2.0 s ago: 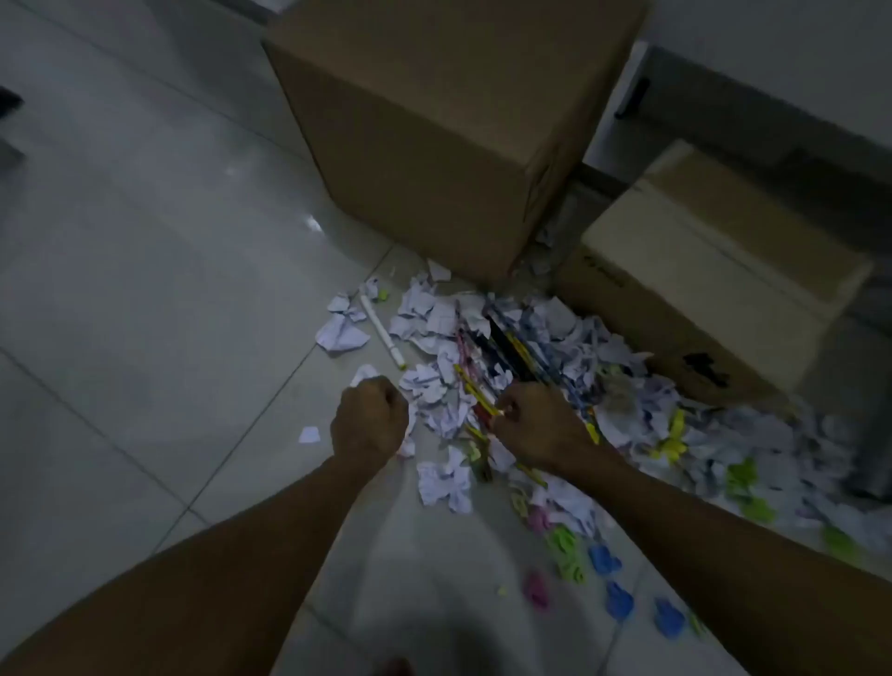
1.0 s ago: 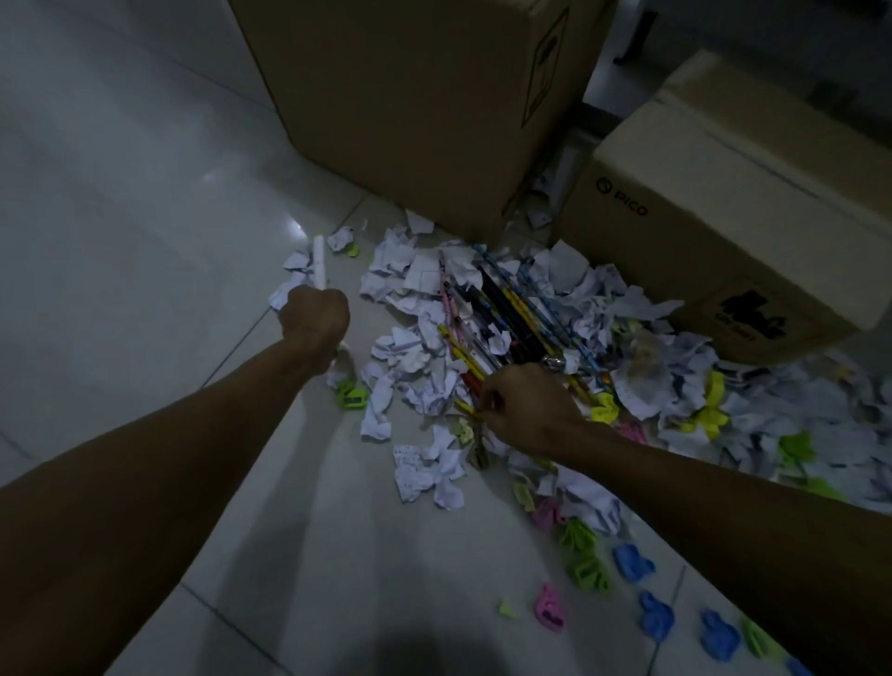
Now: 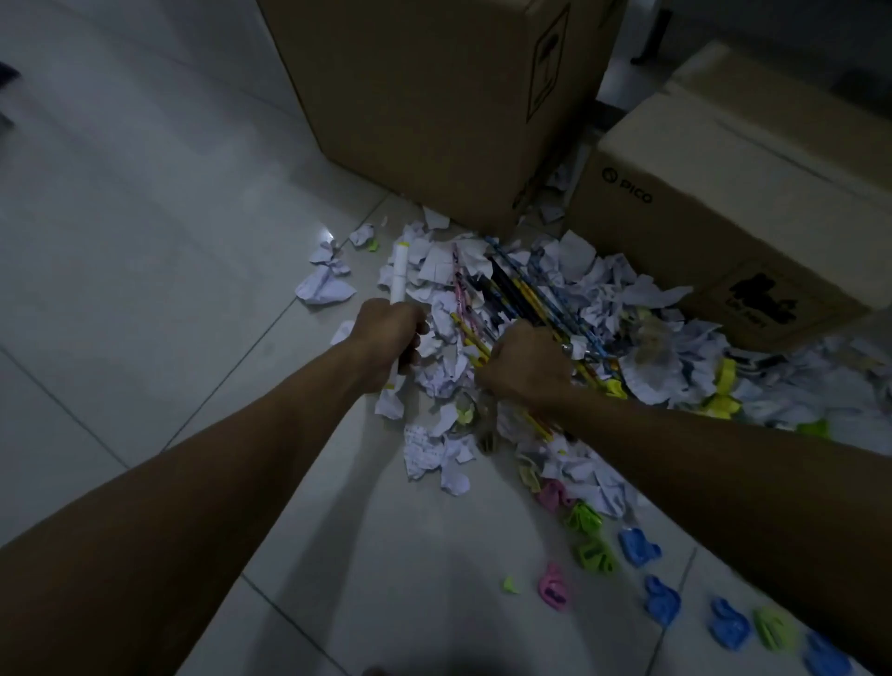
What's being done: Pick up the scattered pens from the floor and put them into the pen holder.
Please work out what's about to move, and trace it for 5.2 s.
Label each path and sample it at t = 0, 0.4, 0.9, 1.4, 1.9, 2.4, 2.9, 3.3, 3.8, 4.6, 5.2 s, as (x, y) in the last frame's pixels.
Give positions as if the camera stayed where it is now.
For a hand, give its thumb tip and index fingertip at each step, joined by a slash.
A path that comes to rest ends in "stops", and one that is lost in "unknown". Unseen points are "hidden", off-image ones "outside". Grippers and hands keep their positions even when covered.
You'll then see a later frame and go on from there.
bunch of white marker and yellow pencils: (397, 290) (480, 295) (388, 308) (392, 315) (460, 317) (381, 320) (376, 301) (439, 274) (402, 271) (452, 297) (454, 305)
left hand: (420, 319)/(423, 334) (514, 324)/(500, 336) (416, 320)/(422, 335) (420, 322)/(429, 341) (499, 351)/(481, 350) (413, 327)/(419, 339) (412, 322)/(393, 325) (458, 289)/(433, 300) (417, 292)/(423, 304) (478, 314)/(452, 318) (469, 325)/(448, 331)
right hand: (482, 377)/(503, 374) (504, 274)/(505, 282) (486, 388)/(509, 363) (506, 371)/(541, 368) (477, 321)/(477, 337) (508, 368)/(526, 371) (512, 341)/(523, 351) (526, 340)/(545, 356) (507, 338)/(516, 353) (576, 300)/(579, 321) (543, 368)/(578, 368)

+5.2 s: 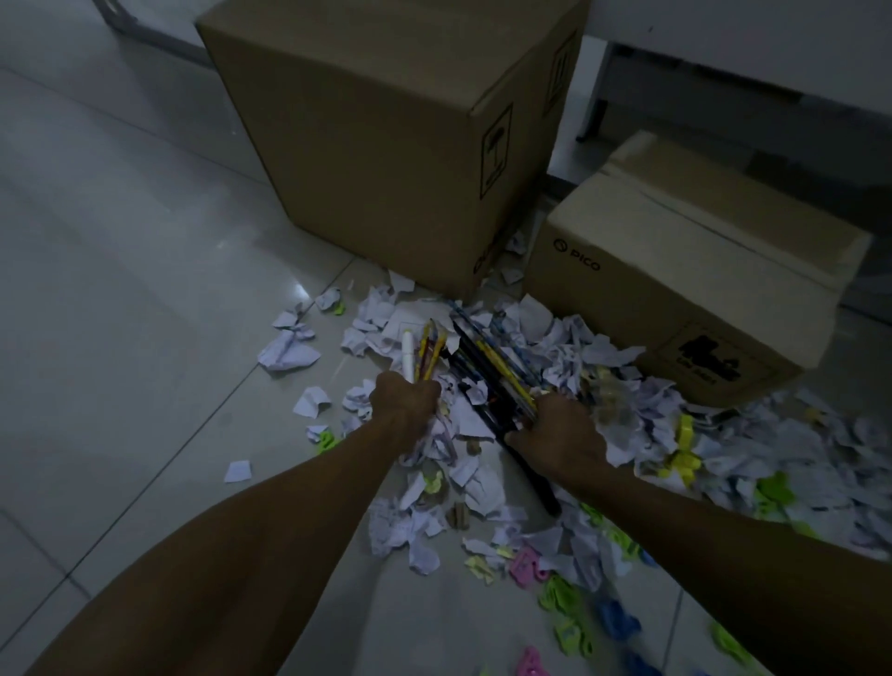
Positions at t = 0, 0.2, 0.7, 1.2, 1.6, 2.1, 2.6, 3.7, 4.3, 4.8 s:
bunch of white marker and yellow pencils: (417, 368) (394, 359) (418, 371) (391, 378) (373, 373) (404, 334) (396, 332) (357, 364) (382, 356) (505, 317)
bunch of black markers and pens: (531, 473) (526, 463) (538, 414) (514, 419) (504, 421) (567, 424) (564, 419) (494, 303) (541, 301) (623, 338)
left hand: (433, 387)/(413, 392) (411, 376)/(413, 383) (438, 374)/(444, 367) (432, 383)/(428, 390) (407, 375)/(401, 386) (435, 339)/(416, 351) (418, 335)/(416, 345) (376, 346)/(378, 350) (405, 337)/(399, 344) (538, 313)/(531, 321)
right hand: (508, 428)/(541, 429) (511, 438)/(539, 435) (524, 390)/(507, 404) (504, 440)/(521, 439) (502, 440)/(517, 438) (526, 413)/(527, 430) (527, 391)/(519, 417) (473, 323)/(504, 329) (512, 287)/(511, 299) (585, 315)/(572, 319)

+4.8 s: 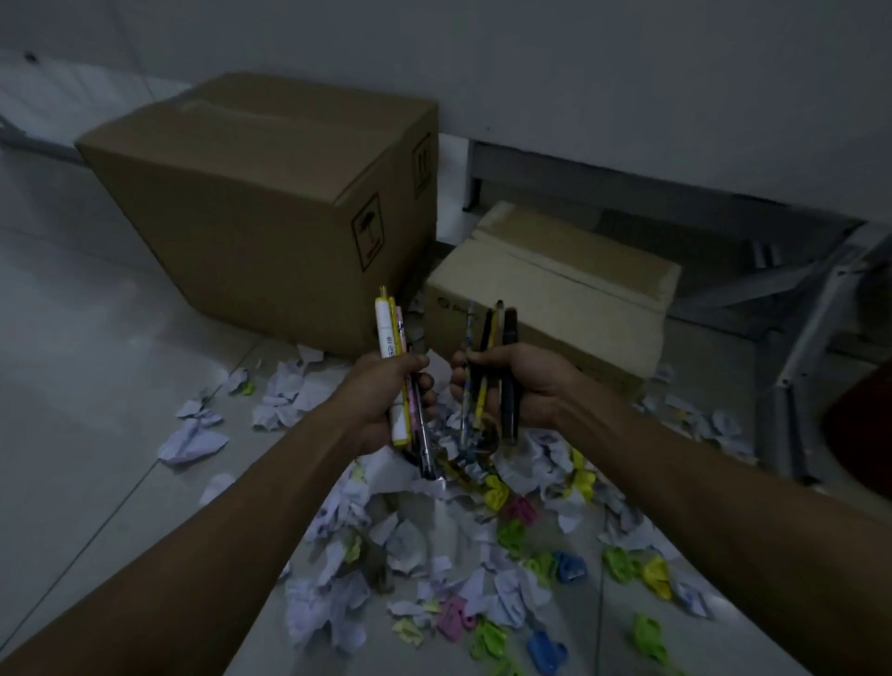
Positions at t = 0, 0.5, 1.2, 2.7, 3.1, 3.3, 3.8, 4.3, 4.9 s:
bunch of white marker and yellow pencils: (399, 369) (523, 262) hidden hidden hidden hidden hidden hidden hidden
bunch of black markers and pens: (495, 374) (649, 267) hidden hidden hidden hidden hidden hidden hidden
left hand: (428, 362)/(422, 370) (572, 248)/(562, 254) unknown
right hand: (468, 358)/(454, 363) (615, 211)/(640, 207) unknown

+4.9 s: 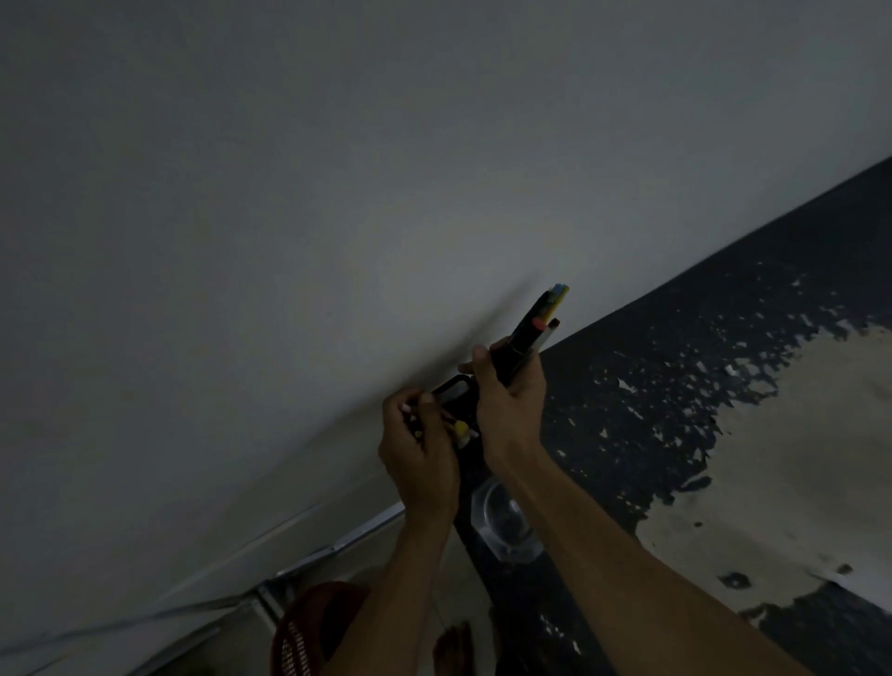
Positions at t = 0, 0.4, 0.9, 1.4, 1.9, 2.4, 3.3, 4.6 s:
bunch of white marker and yellow pencils: (446, 425) (424, 421) (437, 433) (441, 440) (441, 440) hidden hidden hidden
bunch of black markers and pens: (516, 348) (470, 392) (462, 388) (465, 406) (465, 406) hidden hidden hidden
left hand: (421, 397)/(429, 395) (429, 393)/(424, 384) (401, 390)/(409, 393) (343, 425)/(355, 422) outside unknown
right hand: (479, 351)/(486, 355) (447, 395)/(449, 384) (450, 387)/(460, 351) (448, 402)/(456, 360) outside unknown

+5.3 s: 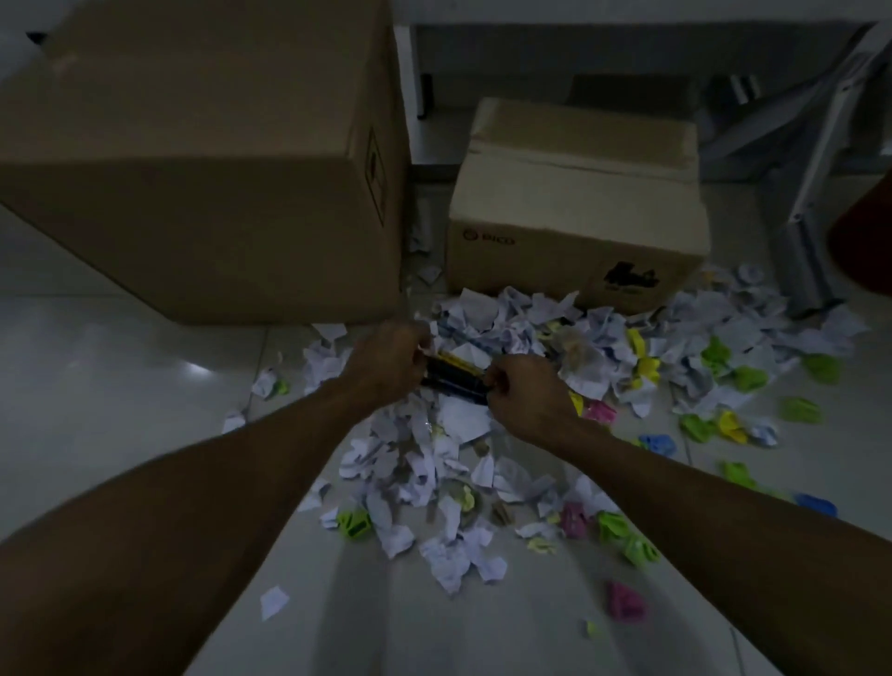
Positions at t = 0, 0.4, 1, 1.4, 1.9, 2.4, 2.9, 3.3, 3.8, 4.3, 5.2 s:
bunch of blue and black pens: (453, 389) (453, 389) (453, 389) (453, 389) (385, 376) (377, 395) (400, 379) (342, 405) (364, 385) stops
black marker and yellow pencil bunch: (460, 374) (460, 374) (460, 374) (428, 370) (426, 372) (422, 363) (422, 363) (422, 363) (422, 363) (422, 363) (487, 323)
left hand: (415, 355)/(422, 348) (399, 382)/(406, 373) (387, 390)/(365, 385) (359, 360)/(353, 380) (366, 340)/(383, 351) (377, 354)/(388, 373) (408, 346)/(418, 363) (340, 372)/(347, 375) (390, 348)/(391, 368) (360, 353)/(373, 370) (380, 359)/(384, 382)
right hand: (500, 392)/(490, 387) (480, 403)/(476, 397) (450, 396)/(456, 384) (449, 389)/(456, 385) (449, 372)/(442, 373) (464, 418)/(468, 410) (419, 381)/(426, 400) (429, 380)/(433, 365) (392, 362)/(399, 368) (410, 381)/(412, 383) (483, 333)/(498, 346)

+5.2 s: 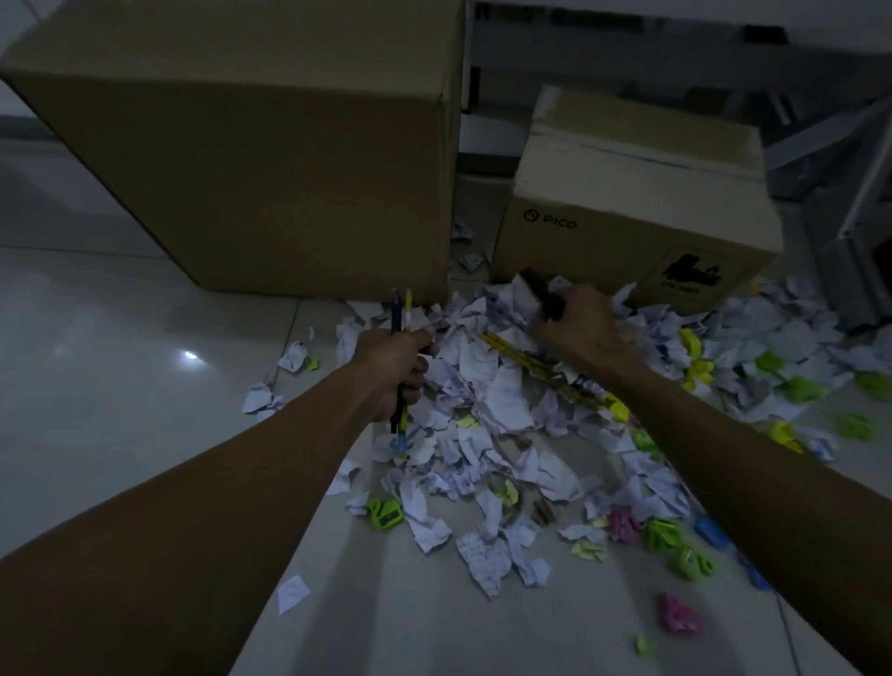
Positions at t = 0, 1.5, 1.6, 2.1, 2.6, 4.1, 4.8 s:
bunch of blue and black pens: (400, 365) (495, 399) (496, 393) (558, 366) (530, 337) (484, 295) (606, 359)
black marker and yellow pencil bunch: (548, 301) (687, 385) (679, 386) (628, 404) (696, 430) (596, 381) (810, 464)
left hand: (430, 330)/(435, 354) (527, 369)/(518, 368) (520, 366)/(523, 367) (614, 362)/(592, 371) (533, 341)/(523, 327) (527, 282)/(502, 283) (599, 375)/(589, 353)
right hand: (538, 314)/(558, 326) (659, 369)/(656, 367) (650, 370)/(650, 364) (609, 376)/(584, 390) (665, 415)/(671, 409) (585, 401)/(589, 384) (766, 428)/(745, 429)

